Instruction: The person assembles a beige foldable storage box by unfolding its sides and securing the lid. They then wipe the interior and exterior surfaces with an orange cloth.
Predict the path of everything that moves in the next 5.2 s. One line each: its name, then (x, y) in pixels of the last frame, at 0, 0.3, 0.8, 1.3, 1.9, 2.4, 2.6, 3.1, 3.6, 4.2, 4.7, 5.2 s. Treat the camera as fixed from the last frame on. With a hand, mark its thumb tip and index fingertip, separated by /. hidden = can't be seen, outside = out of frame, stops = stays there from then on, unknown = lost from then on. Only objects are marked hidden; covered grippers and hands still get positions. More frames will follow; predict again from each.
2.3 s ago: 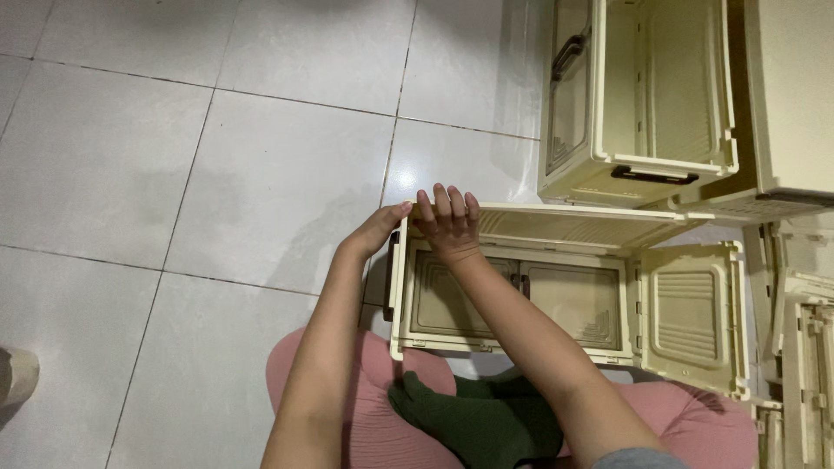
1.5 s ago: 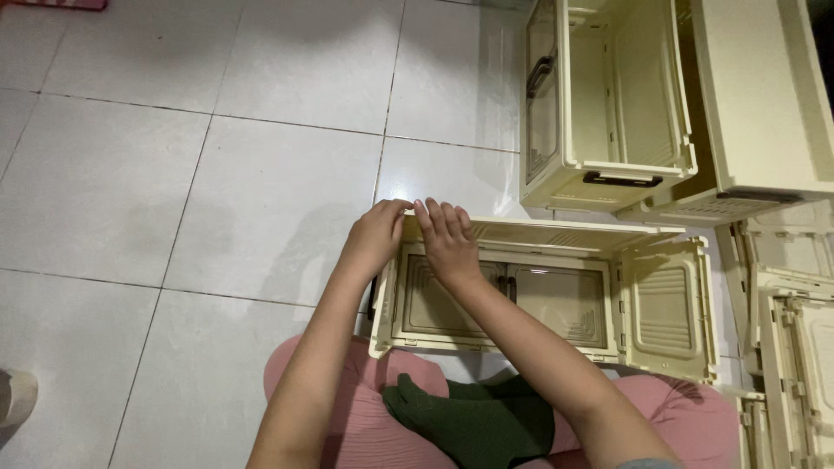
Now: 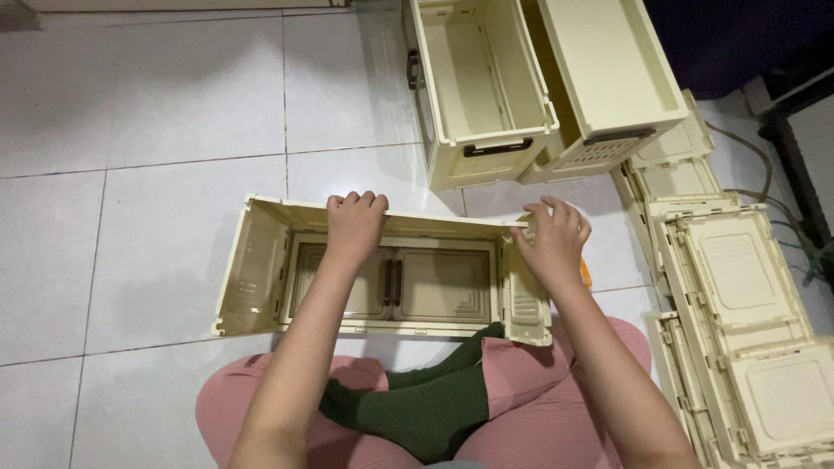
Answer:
beige foldable storage box: (388, 276) (392, 273) (390, 278) (393, 275) (388, 273) (387, 272) (387, 272) (381, 271) (381, 256) (374, 255) (376, 253) (364, 247)
left hand: (384, 213)/(380, 208) (442, 230)/(433, 209) (500, 211)/(501, 209) (505, 206)/(505, 207) (488, 251)/(493, 226) (510, 249)/(506, 226) (499, 252)/(498, 224) (398, 267)/(397, 237) (403, 266)/(392, 217) (428, 287)/(424, 258) (510, 293)/(510, 278) (495, 291)/(498, 279)
right hand: (513, 234)/(528, 209) (525, 236)/(532, 198) (527, 236)/(531, 204) (524, 237)/(533, 203) (523, 242)/(528, 204) (523, 246)/(526, 206) (522, 246)/(526, 205) (511, 228)/(526, 192) (500, 207)/(520, 175) (500, 288)/(502, 247) (519, 303)/(510, 263) (505, 290)/(500, 264)

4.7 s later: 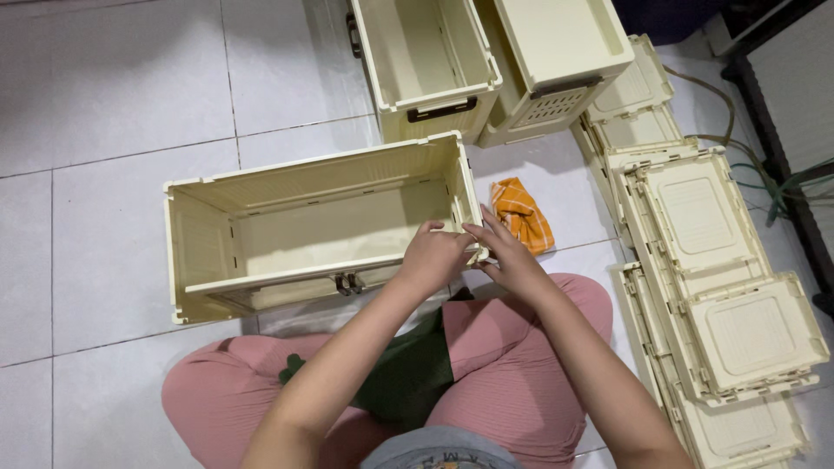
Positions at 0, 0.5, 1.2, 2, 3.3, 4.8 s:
beige foldable storage box: (328, 228) (315, 223) (320, 220) (310, 228) (344, 223) (397, 223)
left hand: (467, 258)/(467, 243) (452, 257)/(455, 244) (449, 241)/(459, 245) (454, 259)/(460, 264) (365, 280)/(360, 269) (336, 292)/(334, 279)
right hand: (477, 268)/(465, 227) (462, 255)/(455, 230) (460, 258)/(476, 210) (456, 253)/(463, 242) (479, 269)/(486, 257) (370, 293)/(368, 276)

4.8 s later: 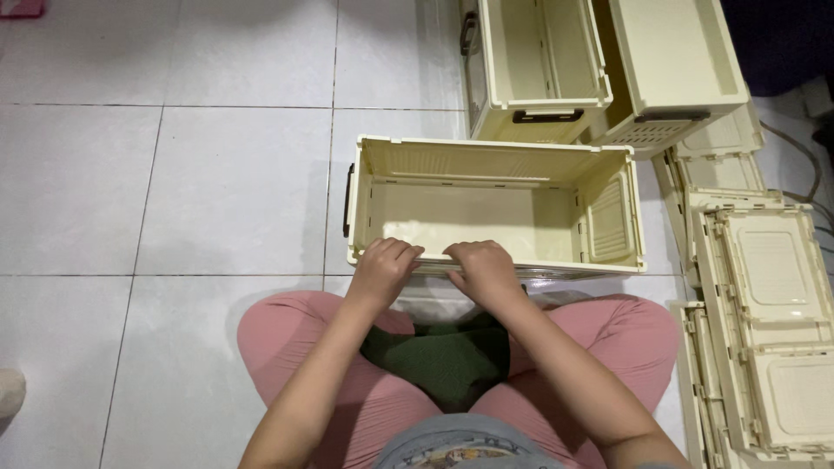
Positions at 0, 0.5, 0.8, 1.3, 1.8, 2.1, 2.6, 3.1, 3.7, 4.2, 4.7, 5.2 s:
beige foldable storage box: (489, 211) (489, 213) (489, 213) (487, 212) (495, 210) (497, 211) (494, 211) (477, 219) (442, 213) (441, 211) (451, 209) (449, 215)
orange checked cloth: (604, 225) (604, 225) (604, 225) (604, 225) (604, 225) (604, 225) (604, 225) (604, 225) (604, 225) (590, 218) (611, 218) (531, 203)
left hand: (418, 266)/(419, 253) (364, 254)/(359, 228) (367, 269)/(365, 233) (360, 269)/(360, 233) (367, 272)/(357, 242) (370, 268)/(361, 248) (381, 269)/(346, 229) (364, 277)/(364, 265) (422, 282)/(408, 252) (536, 284)/(524, 268) (537, 277)/(536, 256) (363, 189)/(350, 145)
right hand: (448, 273)/(449, 256) (397, 270)/(399, 250) (375, 266)/(367, 252) (384, 270)/(369, 259) (385, 280)/(377, 262) (394, 278)/(391, 275) (384, 283)/(381, 274) (520, 280)/(509, 263) (606, 224)/(601, 218) (571, 247)/(585, 211) (600, 225)/(620, 198) (530, 221)/(538, 177)

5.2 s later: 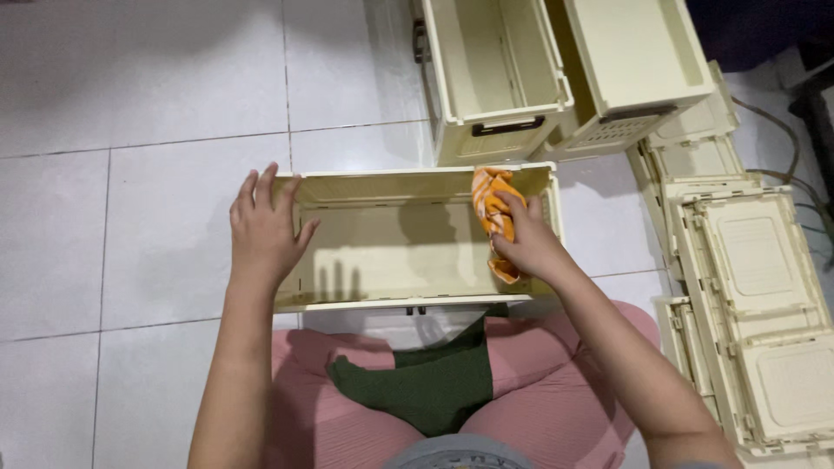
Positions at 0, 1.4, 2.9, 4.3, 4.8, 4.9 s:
orange checked cloth: (496, 219) (310, 230) (317, 234) (406, 244) (462, 233) (432, 239)
left hand: (317, 223)/(296, 179) (285, 204)/(274, 171) (282, 208)/(274, 173) stops
right hand: (498, 237)/(503, 190) (332, 256)/(323, 234) (345, 245)/(332, 221) (455, 283)/(432, 264) (483, 261)/(485, 229) (459, 265)/(450, 236)

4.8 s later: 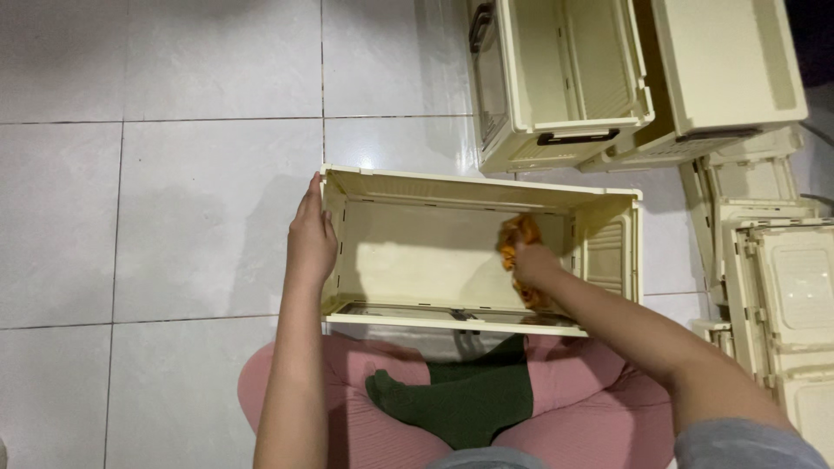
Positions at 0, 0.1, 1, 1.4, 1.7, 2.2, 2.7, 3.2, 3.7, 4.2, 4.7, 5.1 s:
beige foldable storage box: (472, 254) (473, 255) (470, 249) (476, 259) (471, 256) (510, 262) (530, 269) (475, 224) (386, 202) (419, 176) (428, 160) (409, 46)
orange checked cloth: (520, 254) (490, 258) (664, 257) (598, 272) stops
left hand: (324, 211)/(315, 170) (324, 214)/(318, 172) (319, 221)/(303, 182) (319, 234)/(309, 194) (362, 214)/(351, 171) (480, 182)/(466, 182) (473, 180)/(449, 184) (349, 155)/(329, 171) (302, 170)/(291, 178) (351, 165)/(340, 170) (432, 271)/(427, 259) (405, 150)/(404, 140)
right hand: (516, 271)/(520, 237) (494, 275)/(485, 243) (685, 277)/(695, 241) (625, 283)/(637, 256) (629, 299)/(639, 264) (684, 295)/(709, 285) (562, 347)/(617, 310) (569, 282)/(597, 218) (469, 292)/(477, 239) (496, 268)/(468, 228) (446, 302)/(453, 273) (421, 188)/(432, 159)

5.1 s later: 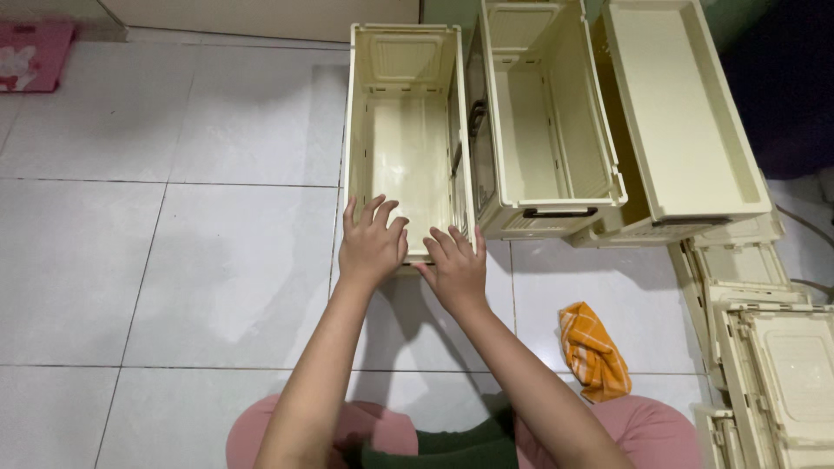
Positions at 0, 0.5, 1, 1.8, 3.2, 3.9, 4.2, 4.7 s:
beige foldable storage box: (408, 146) (415, 111) (415, 109) (413, 135) stops
flat-folded beige storage box: (792, 397) (792, 397) (792, 397) (792, 397) (766, 390) (628, 330) (544, 310) (451, 305)
left hand: (403, 232)/(403, 223) (410, 177)/(406, 175) (442, 206)/(448, 190) (709, 383)/(678, 356) (722, 368)/(687, 349) (590, 351)/(575, 348) (508, 334)/(499, 336) (428, 340)/(411, 342)
right hand: (418, 265)/(428, 240) (417, 211)/(428, 179) (490, 264)/(490, 229) outside outside (769, 387)/(802, 375) (666, 345)/(696, 327) (552, 323)/(576, 308)

